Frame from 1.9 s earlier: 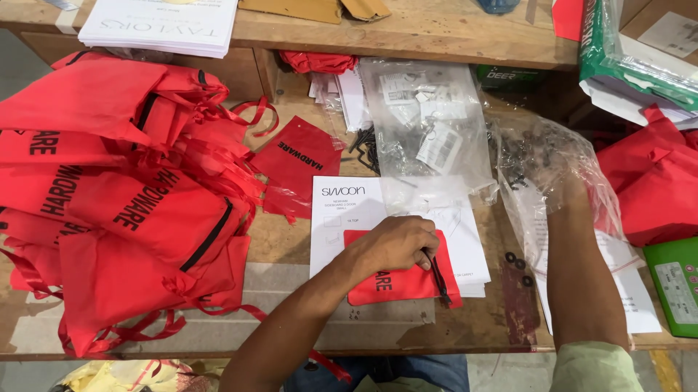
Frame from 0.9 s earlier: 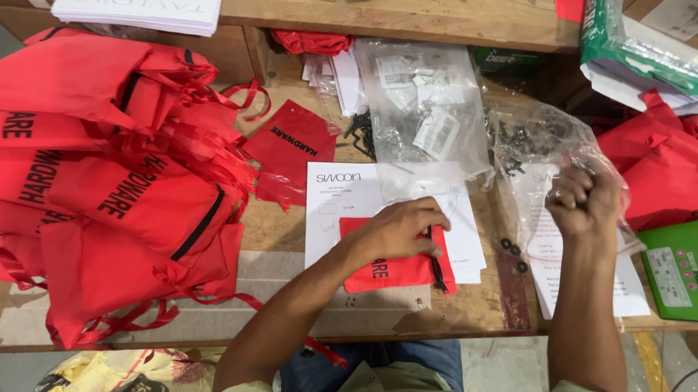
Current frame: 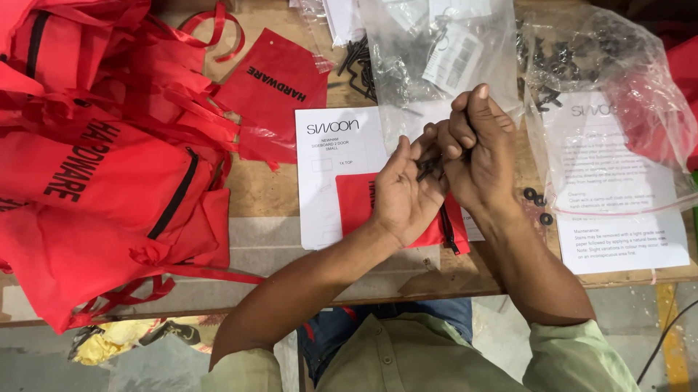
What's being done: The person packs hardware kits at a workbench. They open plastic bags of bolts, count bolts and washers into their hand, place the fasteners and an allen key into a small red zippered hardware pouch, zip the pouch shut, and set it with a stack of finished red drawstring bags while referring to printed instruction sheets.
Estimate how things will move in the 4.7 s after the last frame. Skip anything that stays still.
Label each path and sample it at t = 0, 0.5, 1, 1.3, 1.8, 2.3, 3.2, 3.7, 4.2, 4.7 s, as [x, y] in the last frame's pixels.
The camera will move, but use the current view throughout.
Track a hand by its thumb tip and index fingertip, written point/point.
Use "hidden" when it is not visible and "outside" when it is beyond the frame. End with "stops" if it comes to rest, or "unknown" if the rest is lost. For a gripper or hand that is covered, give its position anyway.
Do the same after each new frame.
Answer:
left hand: [398, 139]/[435, 132] [399, 140]/[440, 137] [402, 143]/[437, 132] [404, 145]/[439, 135] [433, 162]/[438, 131] [396, 142]/[437, 123] [421, 155]/[442, 123] [411, 146]/[435, 122] [408, 143]/[433, 117] [419, 142]/[444, 120]
right hand: [486, 89]/[458, 110] [485, 101]/[462, 113] [476, 108]/[454, 124] [475, 106]/[453, 124] [469, 107]/[448, 123] [520, 93]/[498, 110] [499, 114]/[494, 92] [471, 121]/[473, 106] [477, 139]/[493, 105] [612, 141]/[600, 134]

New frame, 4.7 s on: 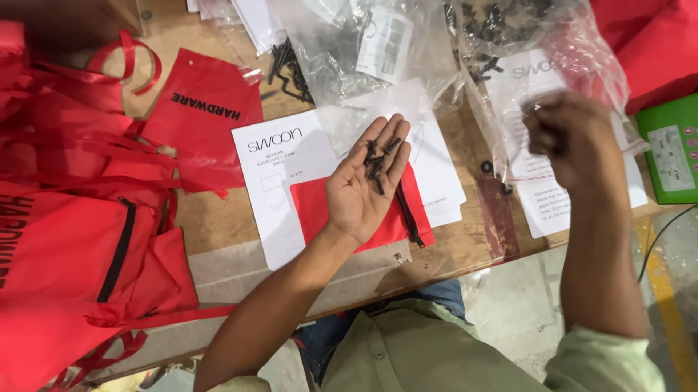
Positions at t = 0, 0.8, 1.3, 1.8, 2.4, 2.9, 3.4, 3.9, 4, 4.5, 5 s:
small red zippered hardware pouch: [360, 211] [360, 211] [360, 211] [360, 211] [360, 211] [360, 211] [360, 211] [364, 212] [372, 206] [400, 202] [391, 209]
handful of black bolts: [377, 162] [375, 160] [374, 159] [374, 160] [374, 158] [370, 168] [429, 181] [429, 206] [420, 213] hidden hidden
left hand: [362, 146]/[384, 119] [358, 146]/[379, 116] [348, 138]/[382, 121] [346, 137]/[386, 122] [346, 135]/[385, 120] [353, 148]/[376, 139] [398, 175]/[397, 154] [393, 209]/[391, 180] [398, 211]/[402, 186] [394, 230]/[399, 204] [386, 242]/[385, 220]
right hand: [551, 110]/[539, 105] [400, 155]/[388, 134] [381, 151]/[368, 131] [381, 152]/[371, 133] [381, 152]/[370, 131] [447, 154]/[418, 139] [454, 162]/[421, 162] [444, 188]/[419, 193] [438, 185]/[413, 192] [453, 168]/[380, 194] [432, 189]/[378, 211]

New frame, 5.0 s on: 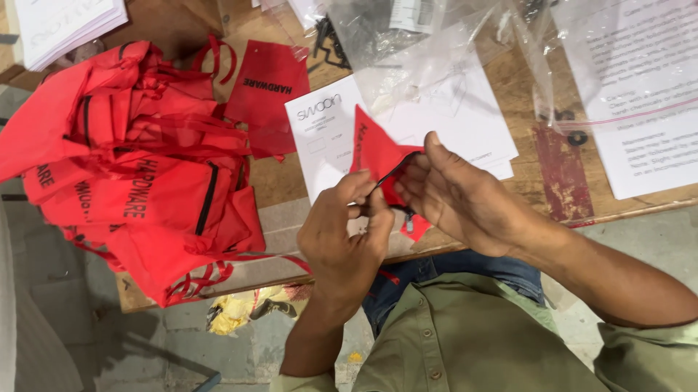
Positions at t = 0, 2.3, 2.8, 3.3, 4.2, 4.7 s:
small red zippered hardware pouch: [384, 163] [384, 153] [398, 142] [392, 148] stops
left hand: [380, 196]/[363, 174] [359, 159]/[344, 146] [454, 137]/[450, 127] [456, 150]/[452, 141] [458, 149]/[456, 141] [460, 146]/[458, 137]

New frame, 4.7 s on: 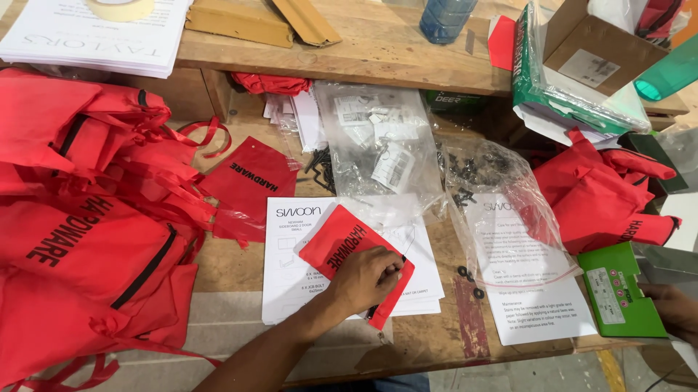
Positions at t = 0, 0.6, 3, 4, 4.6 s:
left hand: [397, 275]/[397, 268] [395, 275]/[395, 268] [385, 226]/[405, 233] [327, 223]/[350, 203] [352, 234]/[351, 202]
right hand: [630, 303]/[616, 297] [619, 329]/[612, 308] [540, 265]/[529, 248] [373, 211]/[362, 206] [373, 209]/[363, 205]

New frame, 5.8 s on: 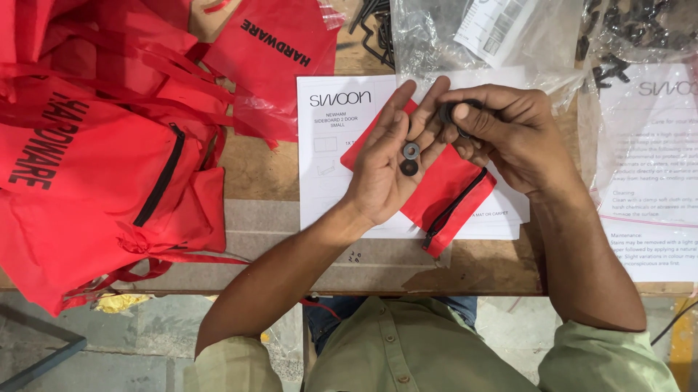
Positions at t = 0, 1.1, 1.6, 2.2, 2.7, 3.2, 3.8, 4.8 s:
handful of black washers: [411, 157] [431, 146] [457, 156] [447, 148] [440, 151] [440, 152] [443, 139] [437, 127]
left hand: [397, 111]/[417, 79] [438, 138]/[450, 99] [461, 147]/[470, 117] [417, 109]/[471, 99] [411, 107]/[466, 102] [406, 104]/[470, 98] [406, 99]/[471, 88] [376, 95]/[461, 77]
right hand: [464, 108]/[445, 99] [650, 203]/[641, 171] outside [553, 178]/[539, 135] [468, 149]/[457, 117] [457, 143]/[453, 125] [460, 146]/[451, 130] [449, 171]/[465, 116]

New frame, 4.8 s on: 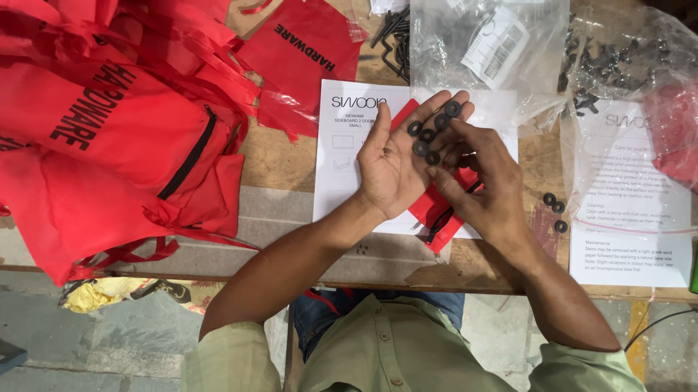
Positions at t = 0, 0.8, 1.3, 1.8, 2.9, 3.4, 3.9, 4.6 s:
small red zippered hardware pouch: [430, 183] [430, 183] [430, 183] [415, 150] [443, 144] [442, 164] [422, 161] [422, 153]
handful of black washers: [430, 133] [467, 171] [458, 177] [475, 207] hidden hidden hidden hidden
clear plastic bag with white labels: [489, 52] [489, 52] [489, 52] [489, 52] [489, 52] [489, 52] [471, 19] outside
left hand: [379, 102]/[450, 92] [453, 144]/[507, 136] [485, 151]/[519, 140] [437, 175]/[441, 163] [424, 167]/[444, 145] [440, 176]/[458, 157] [454, 155]/[456, 148] [447, 157]/[449, 150]
right hand: [439, 172]/[455, 122] [515, 158]/[482, 137] [495, 163]/[468, 152] [499, 192]/[469, 177] [514, 136]/[423, 127] [485, 224]/[472, 197] [490, 107]/[483, 85] outside

